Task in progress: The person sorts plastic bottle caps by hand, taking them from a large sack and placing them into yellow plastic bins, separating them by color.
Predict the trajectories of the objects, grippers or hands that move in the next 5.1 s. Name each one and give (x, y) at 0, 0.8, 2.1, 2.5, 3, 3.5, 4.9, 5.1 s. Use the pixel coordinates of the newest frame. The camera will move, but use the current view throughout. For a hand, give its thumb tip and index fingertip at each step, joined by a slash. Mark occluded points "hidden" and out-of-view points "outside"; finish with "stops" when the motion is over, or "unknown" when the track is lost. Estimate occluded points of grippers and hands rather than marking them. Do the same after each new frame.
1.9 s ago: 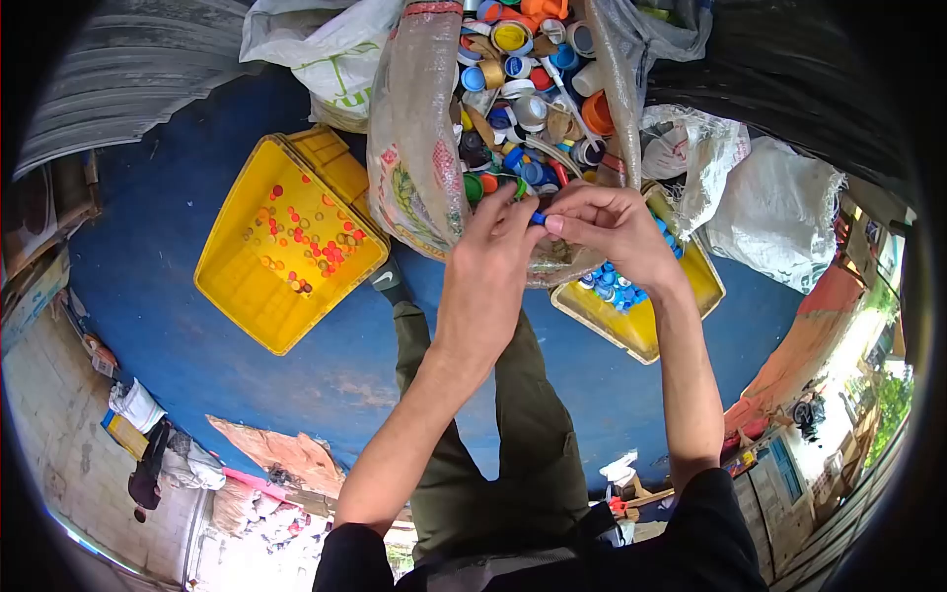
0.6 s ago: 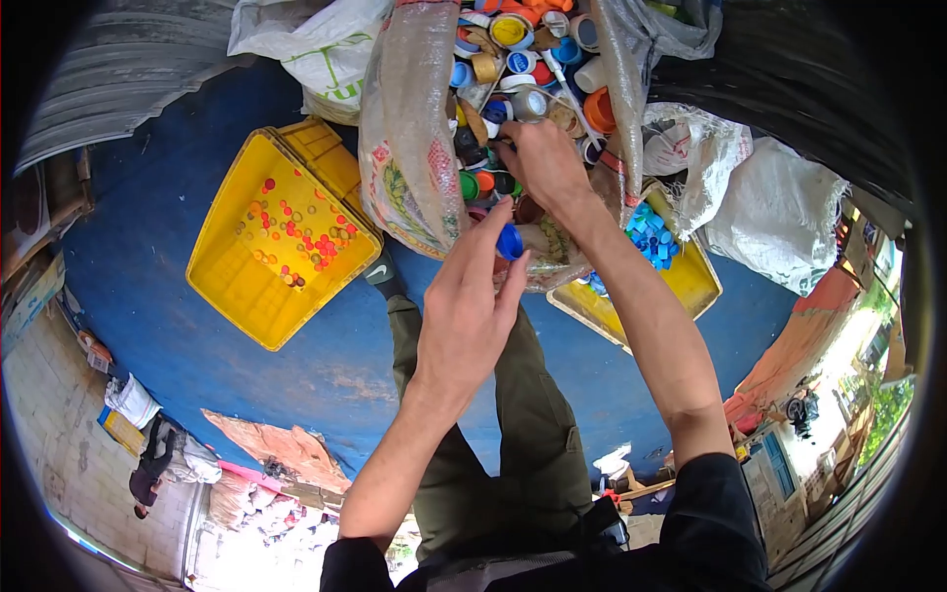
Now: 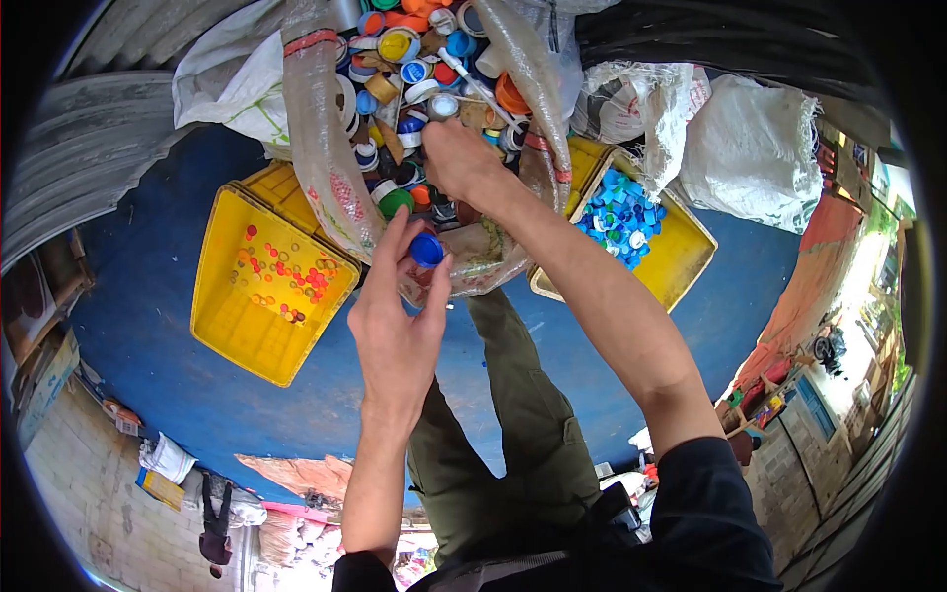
dark blue bottle cap: (426, 250) (465, 253) (357, 273) (361, 275) (352, 431) outside outside outside
blue bottle cap: hidden hidden hidden hidden (424, 339) outside outside outside
left hand: (445, 263)/(402, 208) (474, 269)/(460, 226) (369, 279)/(344, 258) (372, 281)/(344, 258) (381, 447)/(335, 406) outside outside outside
right hand: (441, 166)/(436, 157) (482, 279)/(492, 267) (380, 197)/(373, 181) (371, 199)/(368, 173) (431, 373)/(426, 312) outside outside outside

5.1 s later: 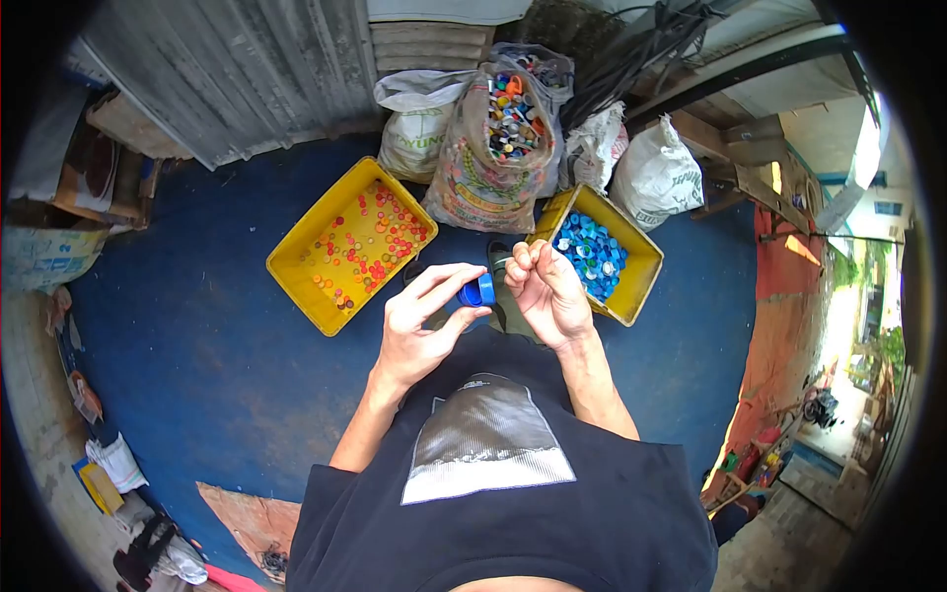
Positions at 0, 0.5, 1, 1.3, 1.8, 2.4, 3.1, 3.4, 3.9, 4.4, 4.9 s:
dark blue bottle cap: (471, 293) (635, 283) (714, 297) (734, 307) (731, 306) (733, 309) (728, 308) (727, 303) (735, 301) (734, 300) hidden
blue bottle cap: (487, 289) (645, 282) (719, 298) (738, 308) (734, 310) (735, 313) (731, 312) (730, 306) (733, 302) (733, 300) hidden
left hand: (479, 314)/(479, 271) (637, 302)/(649, 266) (710, 310)/(723, 286) (731, 319)/(742, 297) (729, 319)/(737, 300) (731, 320)/(739, 304) (726, 319)/(735, 302) (724, 312)/(733, 295) (732, 309)/(741, 293) (732, 308)/(741, 292) (736, 292)/(751, 276)
right hand: (550, 252)/(536, 263) (673, 262)/(664, 263) (744, 301)/(735, 299) (745, 315)/(739, 310) (742, 312)/(738, 308) (741, 319)/(739, 310) (730, 311)/(727, 306) (741, 311)/(732, 296) (737, 305)/(730, 291) stops

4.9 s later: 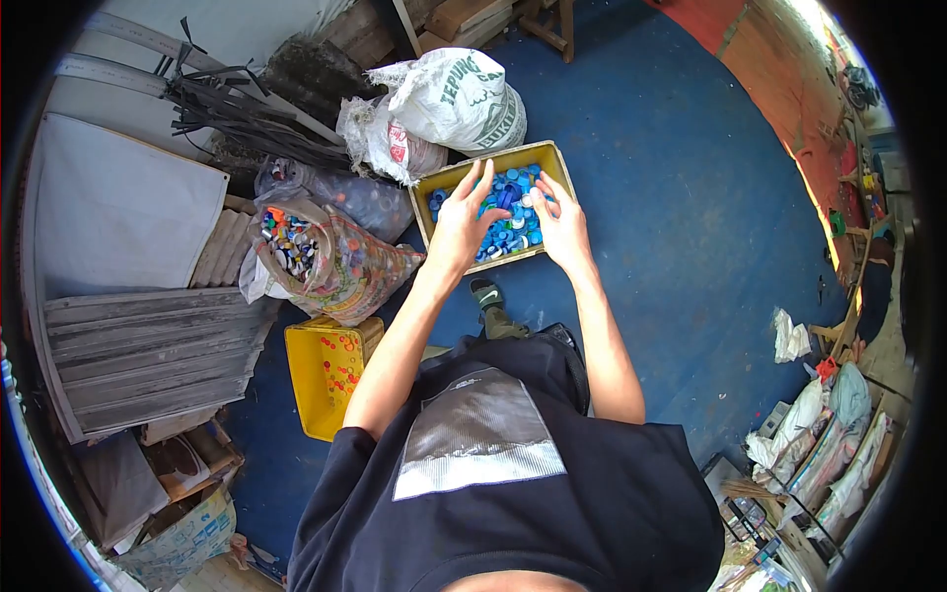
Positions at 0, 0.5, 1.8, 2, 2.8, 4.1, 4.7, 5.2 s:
left hand: (502, 203)/(492, 162) (469, 271)/(459, 223) (265, 304)/(279, 289) (249, 303)/(265, 277) (280, 283)/(274, 283) (284, 258)/(274, 249) (293, 263)/(288, 259) (291, 264)/(286, 261)
right hand: (532, 192)/(538, 176) (500, 208)/(453, 214) (253, 297)/(258, 295) (285, 298)/(279, 281) (292, 258)/(295, 256) (294, 243)/(301, 247) (301, 245)/(303, 244) (305, 248)/(304, 244)

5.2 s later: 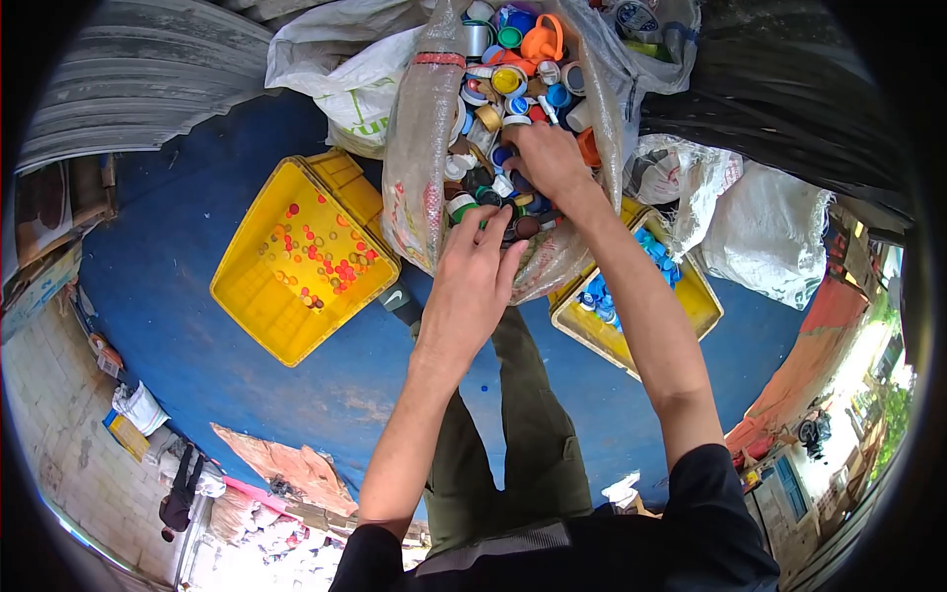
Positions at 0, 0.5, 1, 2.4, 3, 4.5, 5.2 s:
dark blue bottle cap: hidden hidden hidden (578, 244) (518, 266) (383, 508) outside
blue bottle cap: hidden hidden hidden hidden hidden (576, 295) outside
left hand: (519, 246)/(507, 212) (523, 246)/(511, 213) (522, 245)/(512, 214) (533, 221)/(533, 205) (520, 283)/(518, 244) (395, 521)/(377, 491) outside
right hand: (510, 161)/(515, 147) (503, 158)/(513, 153) (497, 152)/(513, 136) (539, 252)/(540, 215) (536, 265)/(518, 235) (552, 309)/(591, 287) outside

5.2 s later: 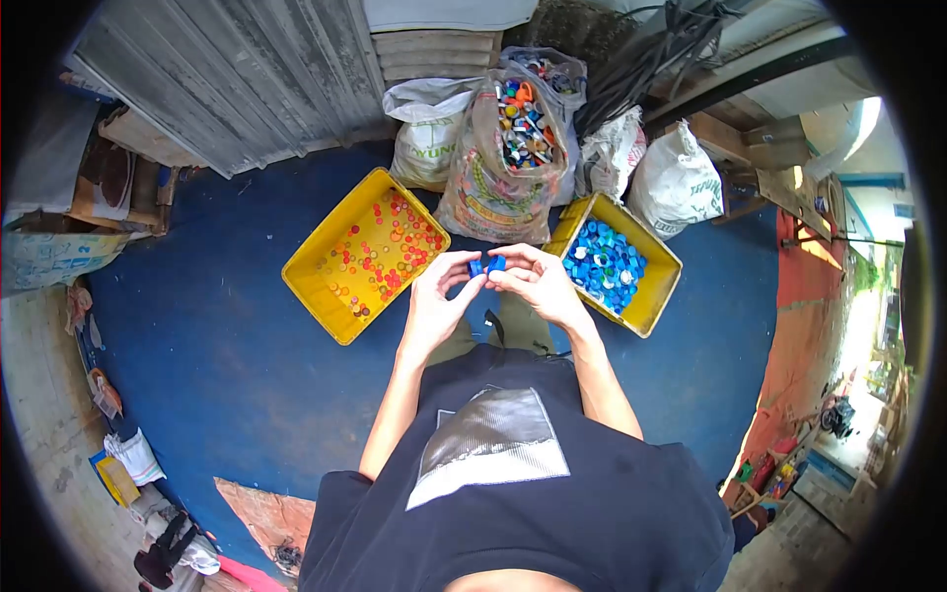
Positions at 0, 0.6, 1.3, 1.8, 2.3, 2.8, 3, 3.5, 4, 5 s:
dark blue bottle cap: (476, 268) (651, 298) (765, 299) (766, 296) hidden hidden hidden hidden hidden hidden
blue bottle cap: (497, 265) (657, 296) (765, 300) (763, 299) hidden hidden hidden hidden hidden hidden
left hand: (482, 280)/(476, 254) (648, 315)/(662, 289) (762, 312)/(770, 294) (763, 312)/(772, 285) (718, 286)/(716, 256) (589, 249)/(580, 228) (531, 221)/(525, 208) (534, 124)/(530, 121) (522, 142)/(522, 141) (541, 136)/(534, 125)
right hand: (494, 278)/(490, 254) (650, 311)/(654, 283) (763, 305)/(764, 289) (762, 305)/(762, 289) (723, 290)/(728, 273) (641, 221)/(639, 204) (595, 199)/(592, 189) (541, 153)/(538, 148) (552, 167)/(554, 168) (542, 131)/(539, 136)

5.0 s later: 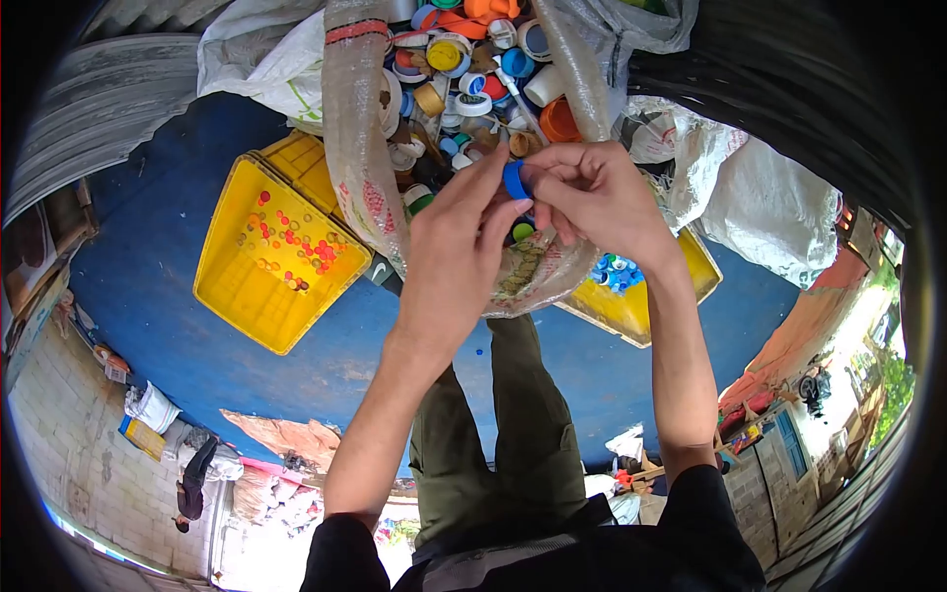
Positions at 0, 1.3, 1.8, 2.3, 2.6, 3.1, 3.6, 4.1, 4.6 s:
bright blue bottle cap: (515, 181) (395, 358) outside outside outside outside outside (701, 569) hidden
light blue bottle cap: hidden hidden (521, 484) outside outside outside outside (703, 568) hidden
left hand: (517, 205)/(502, 147) (415, 380)/(386, 334) outside outside outside outside outside (689, 579)/(714, 566) (674, 584)/(699, 575)
right hand: (527, 182)/(514, 187) (519, 213)/(513, 196) (553, 515)/(566, 445) outside outside outside outside/(659, 587) (698, 574)/(713, 552) (706, 552)/(713, 532)

